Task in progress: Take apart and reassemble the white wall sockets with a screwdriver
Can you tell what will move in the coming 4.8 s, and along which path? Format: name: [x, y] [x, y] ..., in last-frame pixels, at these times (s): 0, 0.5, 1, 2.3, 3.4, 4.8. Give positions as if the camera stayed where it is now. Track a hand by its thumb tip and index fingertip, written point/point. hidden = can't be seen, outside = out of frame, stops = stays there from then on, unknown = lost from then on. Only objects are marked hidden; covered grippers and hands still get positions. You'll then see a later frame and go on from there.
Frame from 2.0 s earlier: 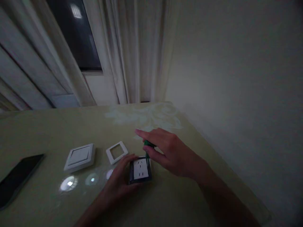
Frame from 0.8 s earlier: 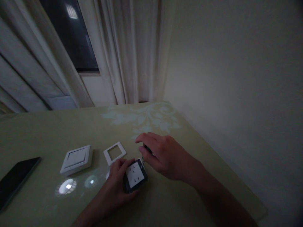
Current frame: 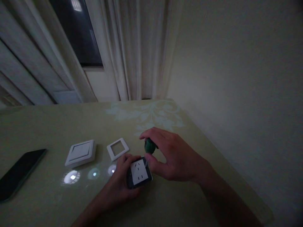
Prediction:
green-handled screwdriver: [149, 149] [160, 145] [180, 140] [165, 148] stops
black socket module with white face: [139, 172] [138, 170] [130, 161] [139, 164] [132, 157] [133, 165]
white socket back box: [141, 178] [140, 177] [138, 179] [138, 179] [138, 179] [135, 171]
left hand: [139, 185]/[141, 159] [140, 181]/[140, 155] [132, 171]/[130, 146] [133, 165]/[137, 165] [127, 154]/[133, 154] [133, 171]/[141, 171]
right hand: [147, 155]/[139, 141] [157, 132]/[154, 129] [185, 111]/[184, 108] [148, 162]/[145, 164] [156, 143]/[151, 150] [151, 153]/[151, 155]

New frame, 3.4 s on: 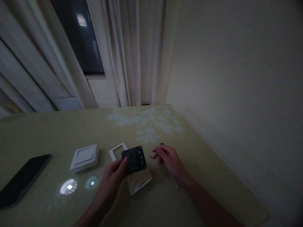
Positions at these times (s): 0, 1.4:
black socket module with white face: [134, 160] [135, 168]
white socket back box: [139, 180] [137, 174]
left hand: [129, 157]/[134, 157] [135, 174]/[143, 173]
right hand: [156, 147]/[152, 153] [151, 156]/[151, 158]

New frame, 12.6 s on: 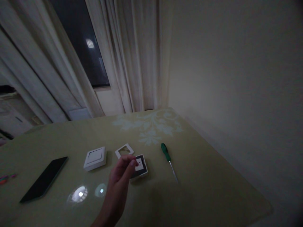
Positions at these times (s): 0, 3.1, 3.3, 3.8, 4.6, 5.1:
green-handled screwdriver: [169, 160] [169, 160] [169, 160] [170, 158] [169, 150] [167, 146]
black socket module with white face: [138, 166] [125, 150] [123, 148] [119, 146] stops
white socket back box: [140, 172] [127, 153] [125, 151] [122, 149] [119, 151] [119, 151]
white socket cover frame: [125, 151] [115, 146] [113, 145] [110, 141] stops
wall switch unit in white box: [95, 159] [95, 159] [95, 159] [95, 159] [103, 174] [145, 174]
white switch cover frame: [94, 156] [94, 156] [94, 156] [94, 156] [102, 172] [142, 167]
white switch rocker plate: [98, 155] [98, 155] [98, 155] [98, 155] [104, 171] [144, 172]
left hand: [134, 161]/[134, 161] [129, 156]/[124, 145] [126, 153]/[121, 144] [121, 150]/[114, 140] [109, 178]/[103, 169] [150, 177]/[142, 160]

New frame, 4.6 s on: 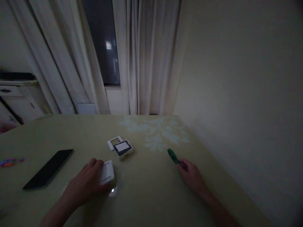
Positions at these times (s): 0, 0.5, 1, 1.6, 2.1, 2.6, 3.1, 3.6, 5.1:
green-handled screwdriver: [177, 161] [177, 157] [176, 152] [169, 159] [177, 155] [179, 157] [177, 164] [170, 157] [171, 163]
wall switch unit in white box: [106, 174] [150, 182] [148, 185] [150, 185] [151, 186] [152, 186] [155, 186] [155, 186] [153, 184]
white switch cover frame: [106, 172] [148, 175] [103, 158] stops
white switch rocker plate: [107, 172] [149, 179] [152, 182] [153, 183] [155, 184] [155, 183] [155, 184] [156, 186] [153, 184]
left hand: [110, 180]/[105, 168] [153, 186]/[145, 166] [111, 158]/[99, 154] [149, 195]/[151, 173] [153, 201]/[153, 172] [153, 199]/[154, 172] [162, 199]/[156, 172] [161, 186]/[157, 172] [156, 184]/[156, 172]

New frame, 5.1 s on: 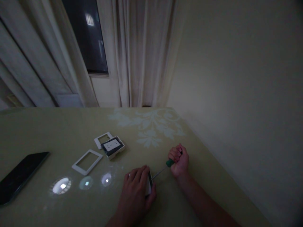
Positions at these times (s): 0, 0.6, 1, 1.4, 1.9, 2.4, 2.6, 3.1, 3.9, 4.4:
wall switch unit in white box: [149, 183] [148, 186] [149, 185] [147, 189] [142, 189] [142, 189] [143, 189] [138, 178] [144, 188] [147, 193]
white switch rocker plate: [148, 185] [147, 188] [147, 187] [147, 189] [87, 151] [92, 158] stops
left hand: [151, 183]/[151, 171] [149, 185]/[151, 172] [150, 186]/[151, 173] [141, 176]/[143, 181] [91, 149]/[89, 149] [127, 172]/[128, 157] [145, 199]/[151, 171] [140, 181]/[136, 168] [154, 201]/[149, 173] [152, 194]/[151, 179]
right hand: [178, 144]/[182, 155] [180, 143]/[177, 153] [168, 145]/[169, 157] [170, 144]/[170, 156] [170, 145]/[169, 157] [172, 143]/[171, 155] [174, 142]/[172, 154] [173, 143]/[172, 153] [175, 147]/[177, 159] [145, 162]/[153, 173]

